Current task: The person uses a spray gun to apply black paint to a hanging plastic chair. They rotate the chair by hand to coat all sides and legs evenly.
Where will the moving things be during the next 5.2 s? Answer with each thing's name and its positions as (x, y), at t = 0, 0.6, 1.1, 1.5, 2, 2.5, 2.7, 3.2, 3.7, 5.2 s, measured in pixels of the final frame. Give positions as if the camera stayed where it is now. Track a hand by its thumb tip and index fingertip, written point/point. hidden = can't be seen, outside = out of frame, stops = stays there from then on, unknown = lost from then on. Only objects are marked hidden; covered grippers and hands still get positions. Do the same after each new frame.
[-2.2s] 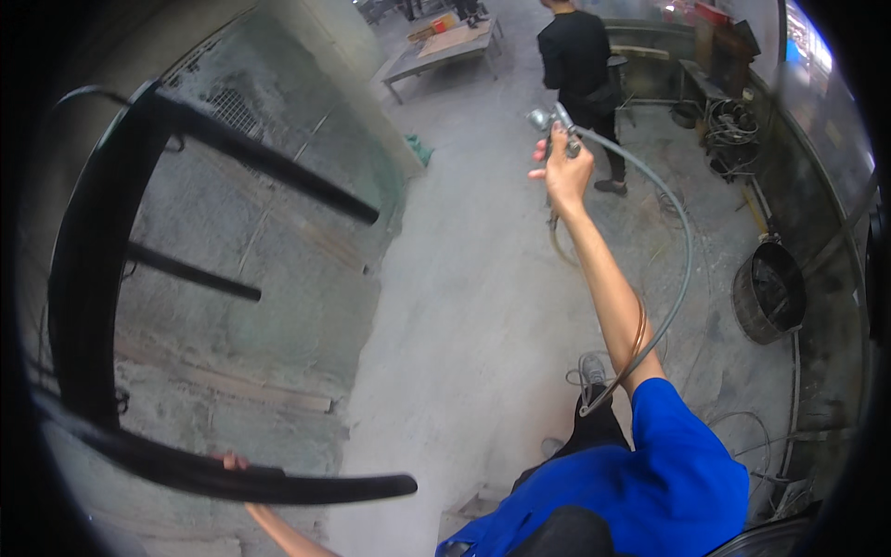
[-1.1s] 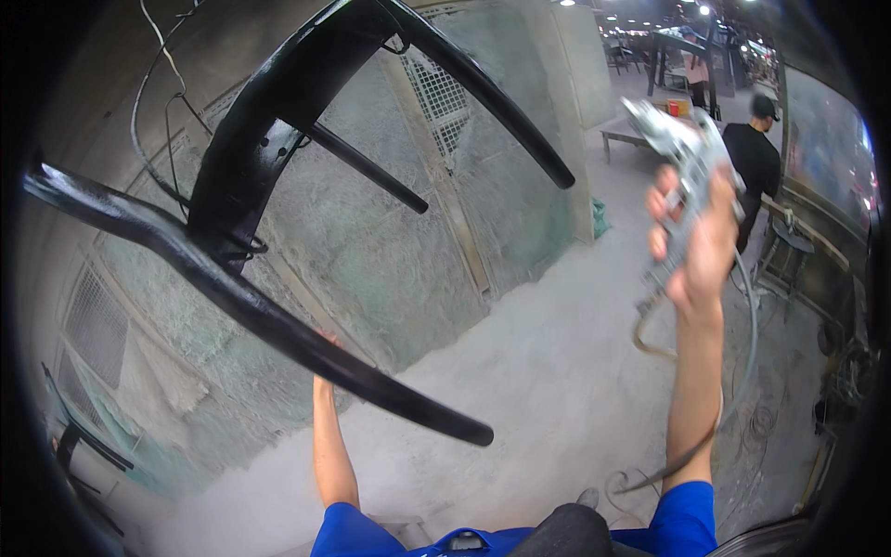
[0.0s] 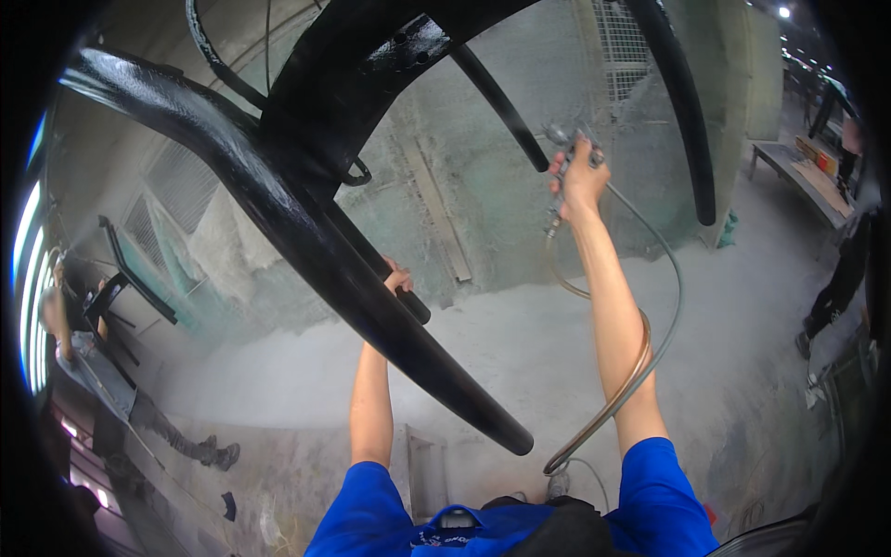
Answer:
silver spray gun with hoses: (571, 150) (493, 227) (425, 261) (431, 251) (521, 384) (514, 334) (517, 340) (474, 385) (393, 358) (213, 132)
black chair: (355, 84) (357, 112) (310, 118) (320, 141) (361, 157) (350, 78) (335, 75) (300, 103) (297, 132) (184, 197)
left hand: (405, 271)/(392, 268) (217, 241)/(210, 219) (166, 110)/(172, 109) (182, 98)/(177, 93) (210, 56)/(215, 56) outside outside outside unknown
right hand: (582, 137)/(570, 147) (506, 219)/(490, 230) (427, 248)/(422, 256) (442, 246)/(422, 257) (529, 379)/(520, 383) (493, 388)/(535, 306) (500, 368)/(531, 311) (486, 376)/(476, 377) (411, 347)/(391, 359) (224, 170)/(214, 112)

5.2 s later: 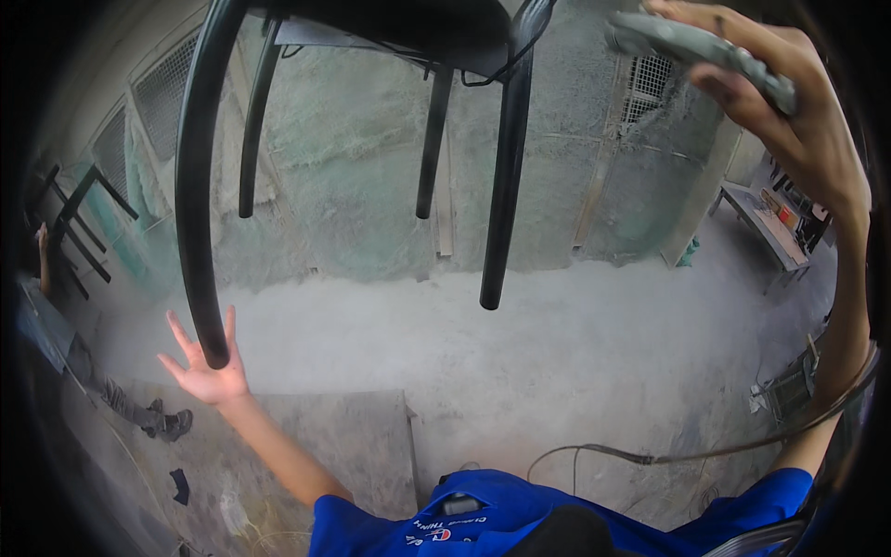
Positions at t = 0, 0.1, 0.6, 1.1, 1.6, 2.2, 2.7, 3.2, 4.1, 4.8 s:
silver spray gun with hoses: (699, 50) (626, 62) (490, 307) (559, 62) (617, 73) (262, 367) (235, 163) (335, 170) hidden (278, 92)
black chair: (376, 28) (316, 81) (128, 236) outside outside (166, 122) (114, 212) (123, 197) (150, 110) (131, 165)
left hand: (156, 356)/(172, 310) (159, 381)/(166, 333) (155, 419)/(157, 355) (163, 393)/(176, 336) (168, 384)/(183, 338) (175, 444)/(177, 414) (187, 390)/(205, 353) (190, 390)/(210, 350) (318, 430)/(338, 367) (224, 397)/(268, 363)
right hand: (697, 80)/(669, 22) (630, 96)/(590, 35) (483, 326)/(487, 302) (577, 56)/(551, 75) (640, 63)/(603, 72) (289, 390)/(228, 350) (236, 180)/(226, 150) (333, 182)/(334, 156) unknown

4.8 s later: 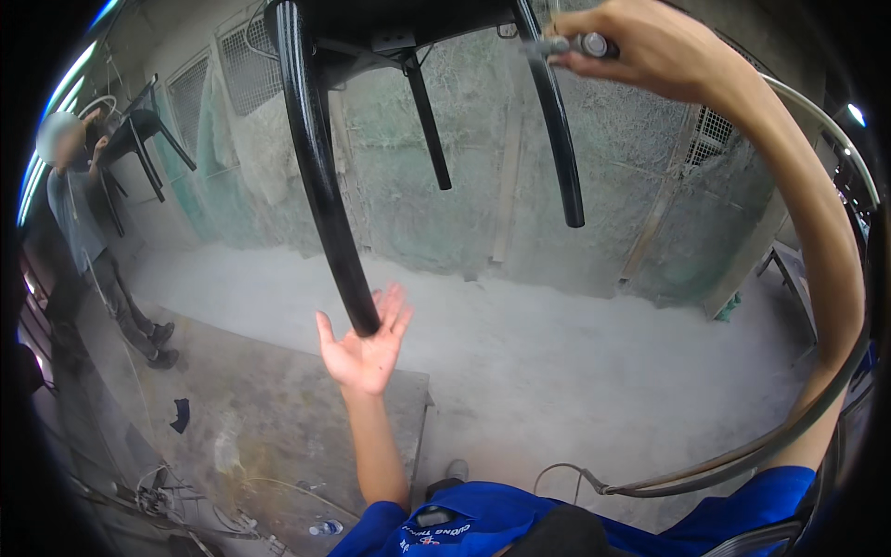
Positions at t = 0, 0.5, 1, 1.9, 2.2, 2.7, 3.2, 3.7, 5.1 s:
silver spray gun with hoses: (574, 46) (538, 46) (542, 6) (510, 94) (486, 264) (473, 188) (409, 107) (489, 216) (633, 447)
black chair: (390, 25) (378, 11) (376, 18) (406, 28) (397, 48) (386, 81) (355, 72) (370, 48) (442, 86)
left hand: (315, 310)/(376, 285) (354, 320)/(442, 302) (369, 317)/(448, 311) (343, 348)/(404, 326) (277, 380)/(285, 370) (312, 342)/(330, 317) (269, 347)/(272, 324) (227, 347)/(256, 331) (496, 380)/(501, 391)
right hand: (572, 73)/(567, 54) (555, 37)/(535, 50) (556, 6)/(528, 9) (506, 131)/(478, 108) (493, 270)/(485, 257) (470, 191)/(475, 179) (396, 130)/(393, 122) (495, 238)/(480, 218) (625, 453)/(623, 462)

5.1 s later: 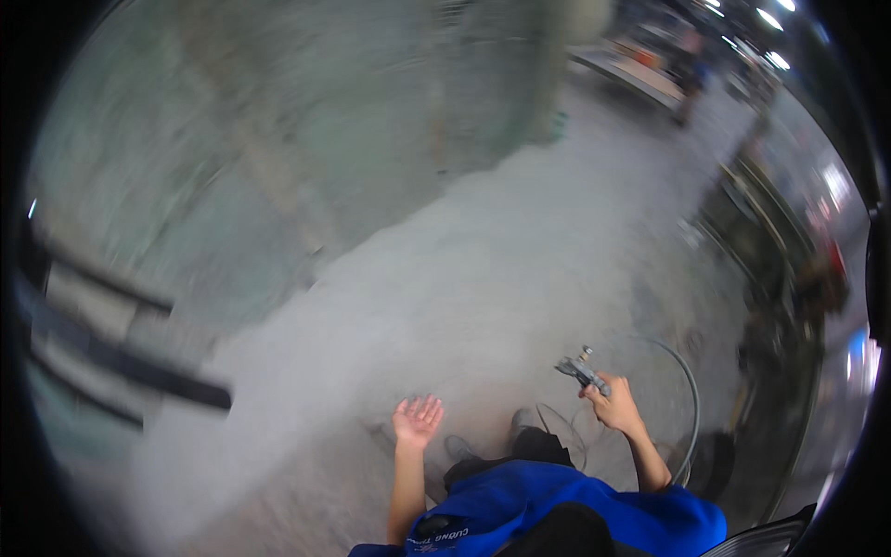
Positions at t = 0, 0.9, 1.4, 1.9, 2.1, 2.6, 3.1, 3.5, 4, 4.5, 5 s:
silver spray gun with hoses: (583, 375) (635, 292) (664, 213) (692, 206) (691, 196) (696, 188) (698, 192) (707, 184) (725, 103) (764, 89) (736, 71)
black chair: hidden (647, 26) (647, 26) (672, 45) (657, 8) outside (627, 49) (660, 33) outside outside outside
left hand: (400, 400)/(415, 398) (467, 354)/(458, 361) (549, 222)/(544, 219) (640, 64)/(632, 65) (642, 67)/(639, 67) (717, 82)/(711, 73) (761, 73)/(763, 81) (753, 65)/(757, 72) (779, 68)/(776, 70) (801, 95)/(802, 101) (802, 97)/(803, 103)
right hand: (580, 389)/(585, 393) (626, 304)/(636, 298) (657, 219)/(667, 219) (689, 208)/(693, 210) (693, 199)/(695, 198) (698, 194)/(697, 191) (707, 195)/(696, 203) (713, 186)/(703, 190) (727, 113)/(722, 101) (763, 90)/(766, 85) (740, 70)/(733, 66)

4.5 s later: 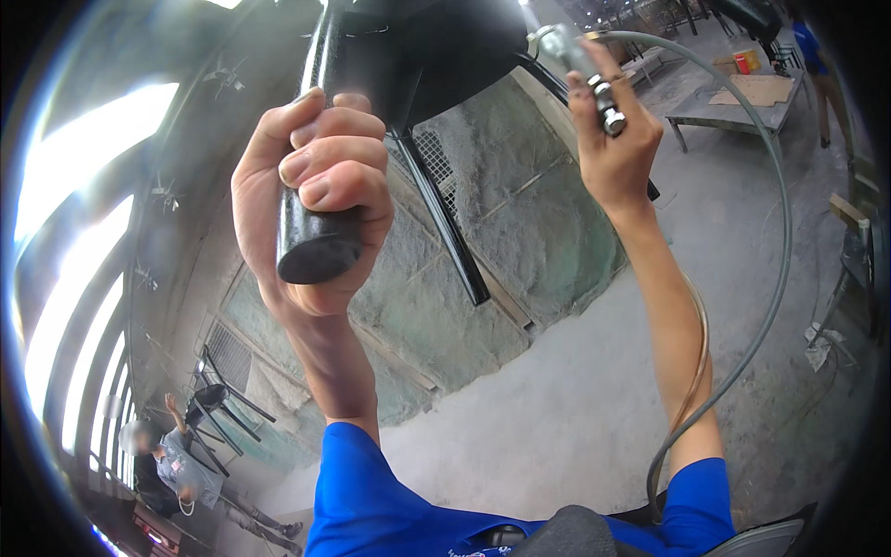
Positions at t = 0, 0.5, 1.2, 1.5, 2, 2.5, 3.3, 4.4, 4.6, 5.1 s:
silver spray gun with hoses: (582, 72) (577, 92) (687, 235) (633, 251) (488, 208) (584, 261) (397, 31) outside (352, 10) (550, 6)
black chair: (425, 56) (414, 66) (411, 92) (408, 109) (388, 120) (438, 106) (383, 95) (388, 97) (387, 100) (419, 120)
left hand: (301, 97)/(291, 130) (289, 119)/(278, 154) (381, 138)/(367, 165) (373, 126)/(367, 149) (415, 153)/(413, 170) (489, 187)/(494, 183) (469, 212)/(463, 202) (522, 213)/(514, 209) (556, 193)/(545, 191) (453, 265)/(445, 270)
right hand: (566, 87)/(579, 46) (571, 81)/(564, 91) (686, 228)/(689, 225) (633, 239)/(629, 241) (493, 191)/(485, 204) (581, 259)/(581, 250) (382, 15)/(381, 8) outside (347, 2)/outside (542, 6)/(542, 0)

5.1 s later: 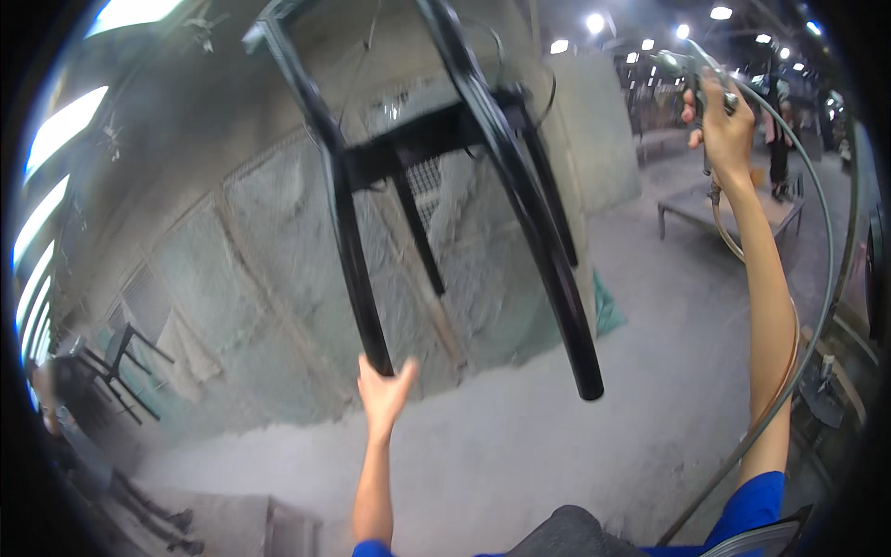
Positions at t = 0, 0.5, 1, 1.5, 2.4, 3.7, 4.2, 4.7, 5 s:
silver spray gun with hoses: (703, 79) (622, 174) (641, 109) (655, 111) (611, 264) (474, 257) (493, 347) (581, 190) (600, 272)
black chair: (425, 136) (454, 123) (463, 115) (437, 127) (393, 126) (301, 149) (304, 180) (353, 182) (357, 180)
left hand: (403, 362)/(389, 364) (404, 335)/(401, 339) (426, 331)/(426, 333) (417, 331)/(416, 331) (406, 318)/(406, 327) (410, 332)/(396, 324) (424, 505)/(407, 505) (356, 378)/(387, 375) (350, 379)/(378, 373)
right hand: (699, 74)/(692, 63) (640, 168)/(618, 156) (648, 102)/(633, 100) (651, 72)/(641, 79) (614, 251)/(608, 258) (484, 246)/(470, 260) (495, 334)/(493, 346) (582, 179)/(569, 196) (606, 257)/(597, 272)

